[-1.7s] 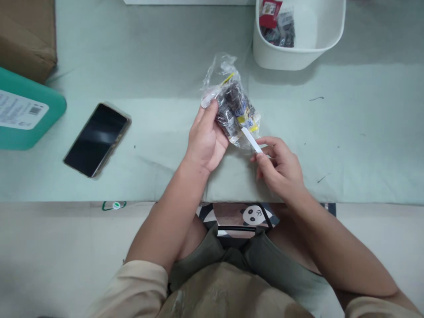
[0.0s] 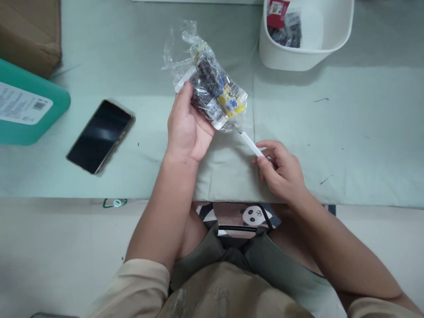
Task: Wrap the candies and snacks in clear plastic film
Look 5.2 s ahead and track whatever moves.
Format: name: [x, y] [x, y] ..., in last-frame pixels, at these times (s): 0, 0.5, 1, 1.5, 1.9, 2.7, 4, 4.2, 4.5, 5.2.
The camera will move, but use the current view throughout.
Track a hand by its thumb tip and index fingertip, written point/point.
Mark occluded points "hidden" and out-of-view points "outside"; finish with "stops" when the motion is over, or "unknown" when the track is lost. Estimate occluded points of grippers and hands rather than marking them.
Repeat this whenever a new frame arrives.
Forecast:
white utility knife: [254, 148] [260, 144] [286, 130] [308, 143] stops
bunch of dark and yellow snack packets: [213, 90] [196, 84] [252, 141] [271, 144] [274, 144] [267, 148] [285, 141] [285, 135] [284, 139] [283, 149]
clear plastic film: [204, 78] [183, 69] [255, 132] [273, 141] [273, 142] [268, 143] [267, 146] [272, 142] [265, 148] [260, 146]
left hand: [188, 80]/[200, 57] [171, 73]/[187, 54] [250, 107]/[250, 116] [278, 116]/[268, 126] [275, 138]/[270, 137] [272, 120]/[260, 130] [266, 147]/[274, 132] [275, 149]/[280, 127] [260, 160]/[279, 133] [239, 142]/[246, 127]
right hand: [257, 159]/[253, 149] [263, 156]/[262, 144] [289, 143]/[287, 130] [273, 150]/[276, 128] [267, 153]/[270, 136] [270, 153]/[272, 134] [289, 139]/[281, 135] [289, 135]/[285, 122] [266, 138]/[276, 121] [291, 138]/[268, 137]

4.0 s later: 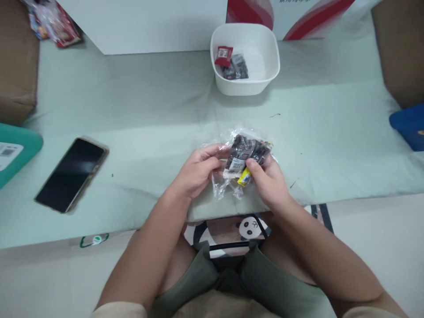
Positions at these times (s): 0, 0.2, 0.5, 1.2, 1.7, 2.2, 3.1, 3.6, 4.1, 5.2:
bunch of dark and yellow snack packets: [245, 157] [246, 151] [245, 154] [245, 162] [233, 165] [245, 167] [252, 163] [255, 160] [295, 66] [251, 61]
clear plastic film: [231, 163] [234, 160] [229, 166] [223, 165] [211, 172] [205, 164] [199, 151] [182, 142] [171, 145] [204, 159]
left hand: [228, 165]/[233, 151] [234, 167]/[237, 146] [224, 178]/[237, 151] [203, 164]/[208, 150] [216, 141]/[205, 153] [192, 130]/[185, 151] [164, 115]/[160, 142] [135, 110]/[141, 136] [151, 128]/[137, 139] [195, 133]/[182, 142]
right hand: [245, 156]/[243, 151] [246, 152]/[246, 140] [226, 158]/[238, 140] [246, 155]/[232, 155] [229, 172]/[222, 153] [251, 176]/[227, 160] [259, 160]/[236, 154] [259, 157]/[238, 152] [266, 84]/[272, 67] [333, 52]/[330, 41]

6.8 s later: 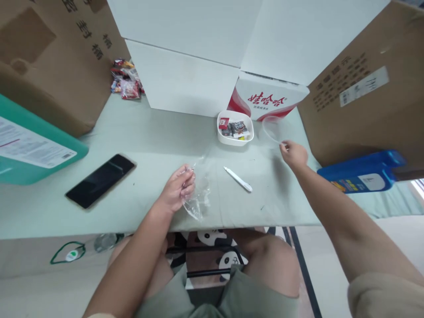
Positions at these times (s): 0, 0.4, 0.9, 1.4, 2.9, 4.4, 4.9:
clear plastic film: [197, 193] [204, 206] [225, 178] [229, 179] [227, 180] [226, 180] [225, 176]
translucent plastic tub: [274, 132] [266, 153] stops
left hand: [198, 171]/[188, 176] [212, 177]/[209, 189] [208, 165]/[210, 172] [214, 172]/[211, 177] [207, 178]/[208, 187] [229, 187]/[225, 193] [215, 175]/[216, 182]
right hand: [283, 146]/[285, 141] [225, 192]/[226, 172] [247, 174]/[245, 182] [257, 167]/[252, 178] [262, 169]/[256, 175] [220, 192]/[226, 193] [228, 185]/[229, 191]

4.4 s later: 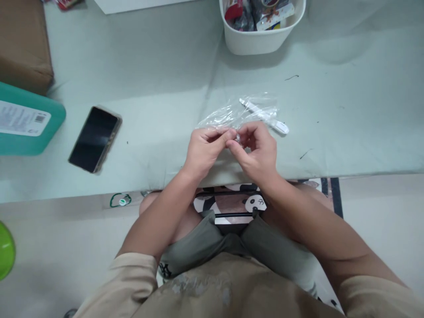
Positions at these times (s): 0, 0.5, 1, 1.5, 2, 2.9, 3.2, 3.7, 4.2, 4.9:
clear plastic film: [235, 117] [233, 110] [233, 128] [220, 135] [212, 144] [206, 152] [207, 147] [219, 134] [227, 136] [226, 127]
left hand: [240, 129]/[236, 140] [212, 110]/[219, 125] [219, 118]/[217, 123] [186, 134]/[199, 123] [197, 147]/[205, 143] [191, 159]/[198, 157] [187, 146]/[190, 142] [192, 133]/[196, 129] [186, 122]/[193, 130] [198, 114]/[187, 113]
right hand: [226, 140]/[237, 140] [239, 127]/[243, 137] [243, 123]/[239, 132] [299, 97]/[255, 119] [261, 134]/[264, 131] [248, 122]/[254, 124] [249, 127]/[236, 120] [243, 133]/[240, 134] [286, 116]/[266, 136] [257, 125]/[268, 125]

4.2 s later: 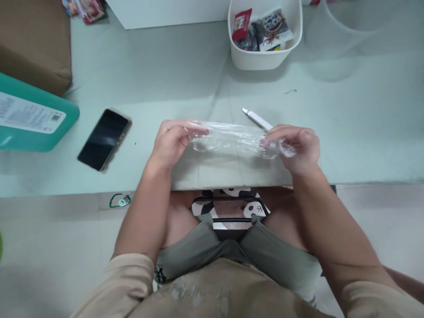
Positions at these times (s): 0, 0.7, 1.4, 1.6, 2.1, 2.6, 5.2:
clear plastic film: [232, 140] [230, 132] [232, 135] [232, 132] [234, 150] [236, 153] hidden
left hand: [194, 126]/[200, 133] [206, 120]/[195, 118] [196, 121]/[199, 131] [208, 130]/[204, 126] [218, 133]/[215, 131] [235, 143]/[233, 149] [84, 101]/[106, 103]
right hand: [286, 125]/[267, 142] [259, 132]/[270, 132] [273, 123]/[265, 142] [255, 136]/[256, 133] [254, 179]/[239, 181] [240, 166]/[230, 172] [63, 72]/[32, 73]

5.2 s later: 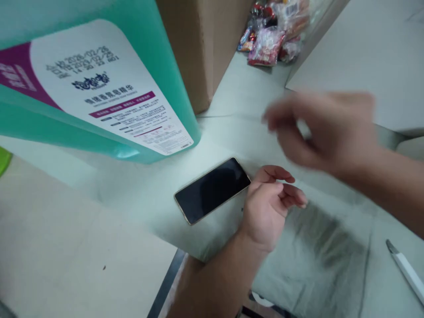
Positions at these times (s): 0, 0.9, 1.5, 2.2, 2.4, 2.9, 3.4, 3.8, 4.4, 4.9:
white utility knife: [409, 274] outside outside outside outside outside outside outside stops
wrapped pink and red snack packet: [266, 47] [363, 202] [399, 248] [383, 238] [387, 238] [390, 239] [362, 215] [380, 241] [402, 279] [409, 272]
left hand: [288, 183]/[286, 178] [351, 218]/[330, 214] outside/[415, 248] [405, 247]/[405, 235] [407, 250]/[403, 233] [423, 256]/[411, 236] [381, 219]/[380, 214] [418, 267]/[397, 225] outside outside
right hand: [264, 127]/[242, 120] [356, 225]/[363, 200] [414, 276]/[402, 260] [416, 298]/[392, 276] [415, 292]/[390, 271] [420, 292]/[393, 270] outside/[423, 270] outside outside outside

